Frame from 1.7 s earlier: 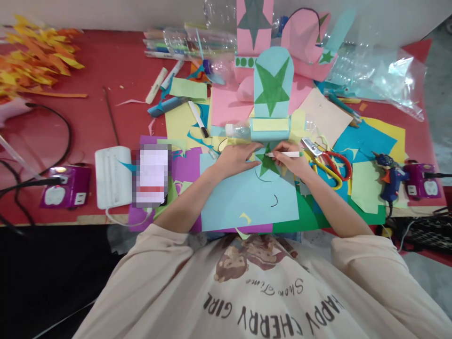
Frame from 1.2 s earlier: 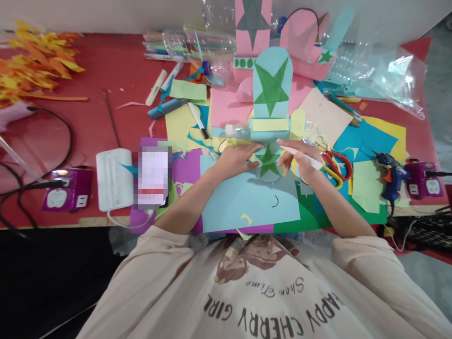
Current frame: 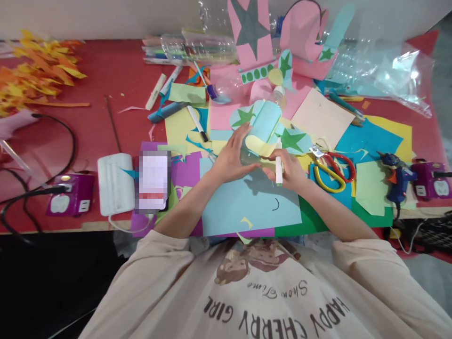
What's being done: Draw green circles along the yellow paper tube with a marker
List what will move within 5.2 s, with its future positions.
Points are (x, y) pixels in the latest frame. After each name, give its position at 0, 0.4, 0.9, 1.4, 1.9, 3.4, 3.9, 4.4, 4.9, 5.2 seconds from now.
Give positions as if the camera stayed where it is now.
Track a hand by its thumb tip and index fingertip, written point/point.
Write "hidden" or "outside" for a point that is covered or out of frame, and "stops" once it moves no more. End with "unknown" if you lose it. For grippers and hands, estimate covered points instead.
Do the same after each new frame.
white marker with green tip: (279, 169) (336, 149) (339, 138) (318, 150) (300, 155) (323, 144) (294, 148) (291, 153) (287, 154) (287, 156)
bottle airplane with light blue star wings and yellow strip: (267, 124) (271, 134) (276, 144) (278, 147) (272, 152) (274, 151) (273, 152) stops
right hand: (259, 173)/(268, 161) (323, 140)/(330, 129) (330, 129)/(332, 119) (306, 139)/(299, 134) (284, 153)/(279, 143) (309, 130)/(301, 130) (273, 143)/(275, 147) (269, 149)/(273, 155) (267, 152)/(270, 157) (267, 155)/(270, 160)

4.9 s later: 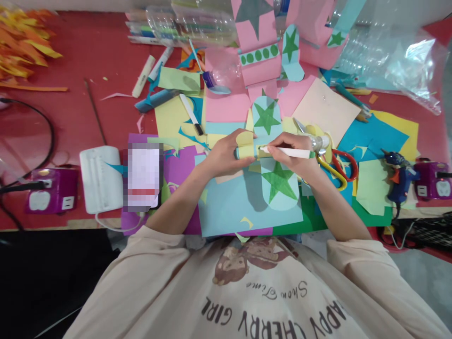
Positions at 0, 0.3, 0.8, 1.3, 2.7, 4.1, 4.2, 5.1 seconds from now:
right hand: (267, 148)/(270, 153) (267, 151)/(270, 157) (270, 152)/(275, 160) (277, 148)/(284, 156) (272, 144)/(277, 152) (271, 152)/(277, 160) (272, 151)/(278, 160) (272, 145)/(277, 153)

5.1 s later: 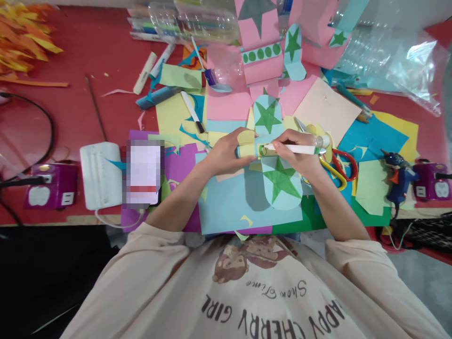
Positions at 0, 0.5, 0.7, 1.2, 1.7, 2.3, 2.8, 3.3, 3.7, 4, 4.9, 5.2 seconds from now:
white marker with green tip: (294, 149) (294, 151) (293, 151) (295, 149) (296, 147) (295, 149) (297, 147) (296, 147) (295, 147) (295, 147) (303, 145) (305, 148)
right hand: (273, 144)/(278, 152) (273, 147)/(279, 155) (274, 148)/(279, 156) (272, 146)/(281, 155) (274, 142)/(279, 151) (275, 148)/(282, 156) (276, 146)/(283, 154) (273, 142)/(279, 151) (272, 143)/(275, 149) (274, 142)/(279, 150) (284, 137)/(277, 141) (279, 140)/(286, 151)

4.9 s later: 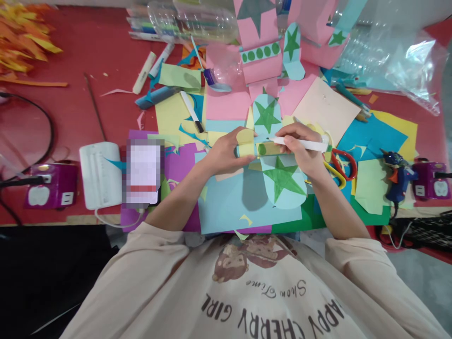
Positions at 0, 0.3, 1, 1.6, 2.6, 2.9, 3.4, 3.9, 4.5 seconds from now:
right hand: (282, 136)/(276, 141) (278, 139)/(285, 150) (276, 141)/(284, 152) (275, 144)/(284, 155) (287, 134)/(291, 146) (278, 137)/(284, 147) (283, 137)/(292, 148) (284, 139)/(298, 149) (281, 143)/(294, 153)

